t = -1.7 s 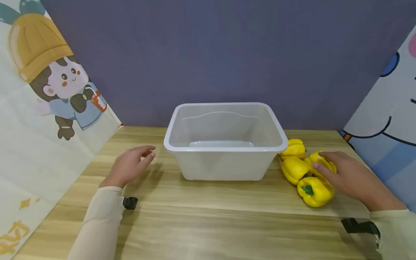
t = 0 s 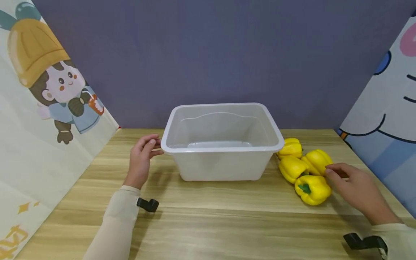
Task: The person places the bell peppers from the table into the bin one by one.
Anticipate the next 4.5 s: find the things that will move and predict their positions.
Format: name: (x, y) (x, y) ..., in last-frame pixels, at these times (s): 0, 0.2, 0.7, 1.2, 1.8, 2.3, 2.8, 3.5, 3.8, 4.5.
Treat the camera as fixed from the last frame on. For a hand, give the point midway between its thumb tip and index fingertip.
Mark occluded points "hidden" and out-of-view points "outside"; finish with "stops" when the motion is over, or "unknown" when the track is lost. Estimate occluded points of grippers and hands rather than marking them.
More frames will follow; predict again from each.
left hand: (157, 137) (158, 136) (156, 131) (163, 131) (168, 132) stops
right hand: (329, 170) (329, 171) (329, 173) (328, 174) (326, 174) (323, 175) (320, 177) (320, 183) stops

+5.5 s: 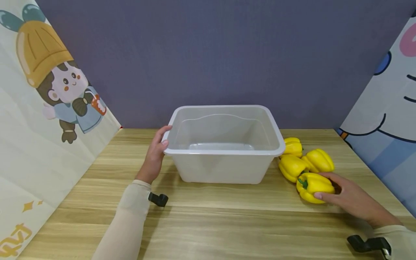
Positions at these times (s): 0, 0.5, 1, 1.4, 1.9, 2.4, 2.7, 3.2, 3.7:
yellow bell pepper: (315, 188) (315, 186) (315, 185) (315, 184) (317, 181) (318, 178) stops
right hand: (321, 184) (322, 182) (322, 181) (323, 179) (324, 176) (326, 173) stops

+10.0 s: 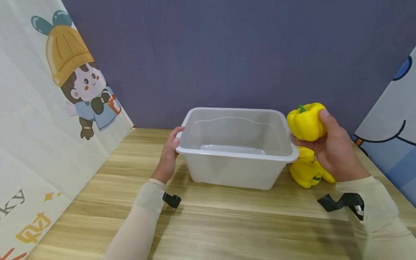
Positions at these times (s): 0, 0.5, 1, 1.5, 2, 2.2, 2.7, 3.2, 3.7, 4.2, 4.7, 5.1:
yellow bell pepper: (307, 122) (304, 117) (299, 116) (295, 110) (291, 106) (289, 105) (284, 103) (280, 102) (279, 101) (274, 99) (272, 96) (270, 95)
right hand: (319, 110) (314, 105) (308, 102) (302, 96) (298, 92) (296, 90) (290, 89) (285, 91) (283, 91) (277, 88) (276, 86) (273, 85)

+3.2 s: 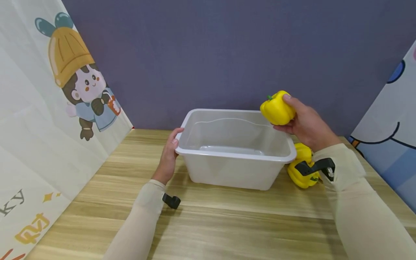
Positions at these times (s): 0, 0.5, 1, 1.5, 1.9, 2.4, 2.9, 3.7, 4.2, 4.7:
yellow bell pepper: (278, 108) (277, 107) (272, 105) (271, 102) (269, 101) (264, 102) (260, 103) (257, 100) (252, 108) (252, 108)
right hand: (284, 98) (281, 97) (276, 94) (275, 92) (272, 91) (268, 94) (264, 95) (259, 95) (254, 104) (253, 106)

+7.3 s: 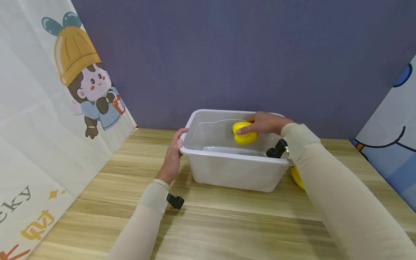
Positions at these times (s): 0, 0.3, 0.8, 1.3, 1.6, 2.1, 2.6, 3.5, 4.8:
yellow bell pepper: (245, 133) (244, 140) (245, 143) (247, 140) (247, 141) (247, 143) (252, 147) stops
right hand: (244, 131) (243, 138) (244, 142) (245, 139) (245, 140) (246, 142) (246, 133) (250, 114) (273, 115)

